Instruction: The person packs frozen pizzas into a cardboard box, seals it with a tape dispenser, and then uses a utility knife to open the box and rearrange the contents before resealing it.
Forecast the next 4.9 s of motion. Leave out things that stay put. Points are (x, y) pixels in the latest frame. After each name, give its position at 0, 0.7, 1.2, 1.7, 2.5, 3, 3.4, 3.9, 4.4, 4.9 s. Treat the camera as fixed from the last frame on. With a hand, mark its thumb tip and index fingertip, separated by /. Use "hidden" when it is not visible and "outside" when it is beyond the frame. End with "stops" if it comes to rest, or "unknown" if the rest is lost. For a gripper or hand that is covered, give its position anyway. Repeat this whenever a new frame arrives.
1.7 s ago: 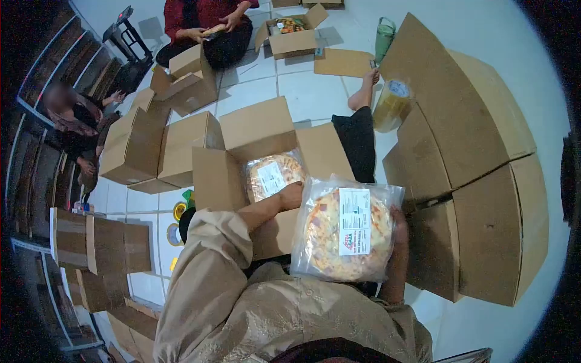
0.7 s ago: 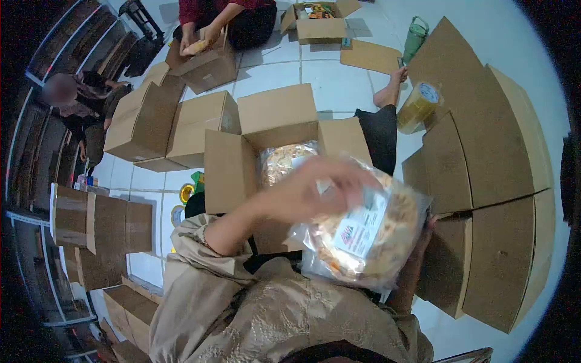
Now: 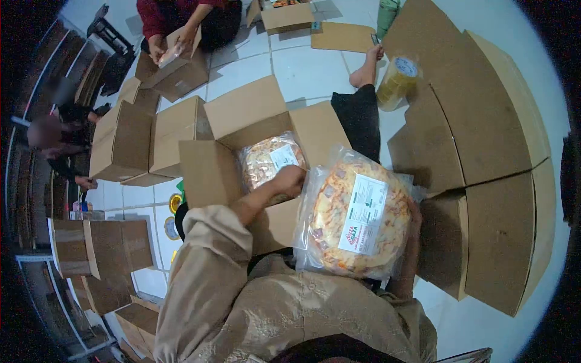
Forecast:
wrapped red-sauce pizza: hidden (288, 181) (279, 170) (270, 168) (254, 165) hidden hidden hidden hidden hidden
wrapped red-sauce pizza: hidden hidden hidden hidden (342, 207) (288, 147) (265, 168) hidden hidden hidden
wrapped red-sauce pizza: hidden hidden hidden hidden hidden hidden hidden (271, 164) (259, 159) hidden
wrapped red-sauce pizza: hidden hidden hidden hidden hidden hidden hidden hidden (337, 215) (266, 160)
left hand: (300, 188)/(303, 182) (310, 154)/(318, 148) (259, 159)/(250, 147) (253, 159)/(248, 145) (311, 154)/(307, 142) (245, 143)/(242, 133) (273, 150)/(271, 142) (239, 154)/(237, 152) (292, 178)/(294, 176) (239, 149)/(239, 139)

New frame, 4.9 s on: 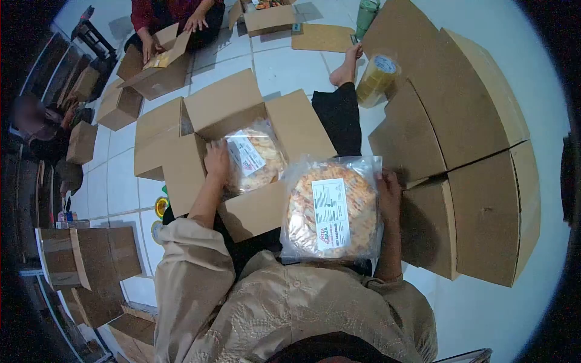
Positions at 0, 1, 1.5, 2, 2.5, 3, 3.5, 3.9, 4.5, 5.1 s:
cardboard box with red-sauce pizzas: (240, 154) (240, 154) (240, 154) (240, 154) (240, 154) (240, 154) (240, 154) (223, 151) (235, 153) (226, 151)
stack of wrapped pizzas: (331, 211) (332, 215) (341, 215) (343, 214) (347, 220) (249, 141) (242, 147) (248, 144) stops
wrapped red-sauce pizza: hidden (251, 172) (245, 153) (239, 154) (239, 154) hidden hidden hidden hidden hidden
left hand: (224, 148)/(224, 139) (203, 149)/(206, 149) (212, 138)/(208, 126) (312, 168)/(318, 157) (320, 193)/(328, 168) (197, 131)/(191, 108) (210, 157)/(202, 142) (186, 166)/(198, 161) (183, 101)/(191, 102) (228, 189)/(215, 155)
right hand: (378, 177)/(377, 173) (369, 191)/(364, 186) (388, 197)/(381, 197) (392, 201)/(386, 197) (370, 237)/(376, 222) (267, 137)/(283, 109) (259, 171)/(253, 148) (272, 154)/(270, 134) (248, 233)/(232, 189) (238, 191)/(245, 176)

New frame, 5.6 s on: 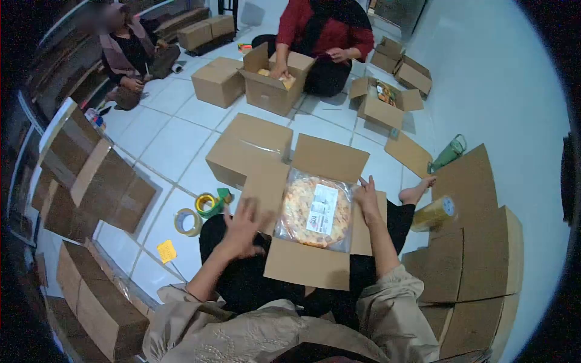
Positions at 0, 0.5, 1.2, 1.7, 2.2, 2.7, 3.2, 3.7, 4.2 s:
cardboard box with red-sauce pizzas: (314, 211) (318, 209) (324, 212) (331, 228) stops
green and yellow tape dispenser: (212, 202) (212, 202) (212, 202) (216, 201) (264, 199) (316, 218) (325, 222) (346, 219) (341, 220)
left hand: (261, 247)/(268, 216) (273, 215)/(248, 177) (310, 204)/(312, 192) (217, 205)/(210, 201) (254, 185)/(254, 197) (316, 210)/(304, 218) (326, 216)/(311, 217) (354, 214)/(333, 209) (348, 215)/(326, 213)
right hand: (354, 188)/(359, 179) (340, 234)/(341, 220) (331, 197)/(340, 178) (351, 221)/(367, 208) (335, 225)/(339, 205) (343, 216)/(333, 212) (346, 217)/(343, 216) (366, 215)/(363, 219) (361, 217)/(365, 200)

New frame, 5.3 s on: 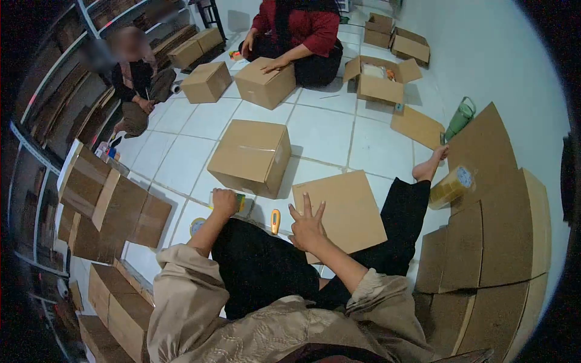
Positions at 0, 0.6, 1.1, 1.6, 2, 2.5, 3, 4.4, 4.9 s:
cardboard box with red-sauce pizzas: (340, 214) (335, 216) (302, 169) (228, 137) (223, 137) (204, 131) stops
taped cardboard box: (251, 156) (245, 151) (191, 135) (179, 127) (179, 127) (179, 127) (179, 127) hidden hidden
orange utility knife: (275, 221) (275, 221) (275, 221) (275, 221) (275, 221) (275, 221) (277, 216) (551, 166) (542, 173)
cardboard box with cheese pizzas: hidden hidden hidden hidden hidden hidden hidden (529, 240) (518, 228)
left hand: (233, 202)/(230, 199) (277, 157)/(277, 138) (213, 138)/(214, 124) (253, 139)/(241, 119) (247, 137)/(234, 121) (222, 121)/(214, 113) (280, 224)/(274, 217) (553, 166)/(544, 168) (543, 179)/(535, 169)
right hand: (293, 238)/(302, 233) (357, 249)/(368, 211) (320, 200)/(329, 164) (252, 197)/(251, 172) (274, 211)/(273, 198) (281, 204)/(280, 192) (298, 192)/(293, 191) (468, 280)/(467, 263) (479, 274)/(478, 256)

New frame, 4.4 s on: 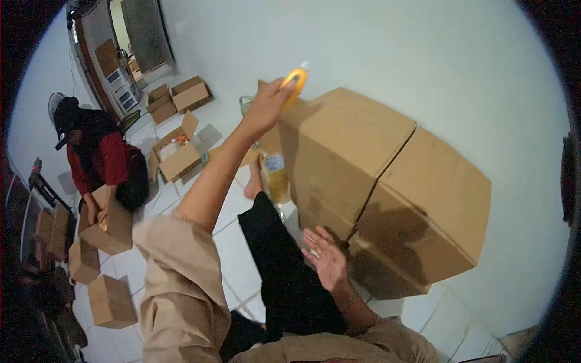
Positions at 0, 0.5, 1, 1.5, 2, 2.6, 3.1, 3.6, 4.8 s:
orange utility knife: (294, 83) (322, 85) (208, 158) (170, 300) (176, 310) (158, 287) (179, 301) (173, 262) (192, 265)
cardboard box with cheese pizzas: (343, 154) (345, 145) (277, 179) (198, 277) (177, 284) (177, 284) (197, 285) (206, 291) (211, 289)
left hand: (292, 82)/(294, 92) (326, 88)/(313, 91) (216, 159)/(208, 163) (173, 300)/(177, 305) (181, 306)/(187, 311) (165, 289)/(160, 284) (177, 299)/(184, 298) (179, 262)/(180, 262) (197, 263)/(194, 264)
right hand: (326, 241)/(317, 228) (343, 217)/(327, 208) (349, 232)/(304, 217) (214, 286)/(227, 268) (179, 296)/(181, 297) (183, 274)/(186, 275) (208, 252)/(205, 244) (210, 258)/(210, 253) (212, 254)/(220, 252)

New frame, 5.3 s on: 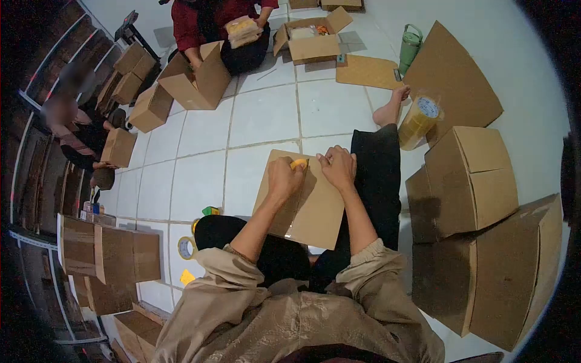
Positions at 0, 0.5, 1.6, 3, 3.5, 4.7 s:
orange utility knife: (298, 164) (271, 256) (226, 193) hidden hidden hidden
cardboard box with cheese pizzas: (301, 200) (299, 201) (303, 205) (293, 186) (297, 187) (296, 193)
wrapped cheese pizza: hidden hidden hidden hidden (291, 187) (356, 261)
left hand: (301, 164)/(292, 169) (274, 260)/(267, 259) (225, 197)/(226, 191) (277, 194)/(297, 183) (276, 141)/(275, 149) (327, 223)/(337, 203)
right hand: (319, 155)/(328, 160) (319, 155)/(329, 160) (370, 164)/(350, 165) (338, 191)/(340, 184) (324, 233)/(329, 226) (408, 258)/(391, 246)

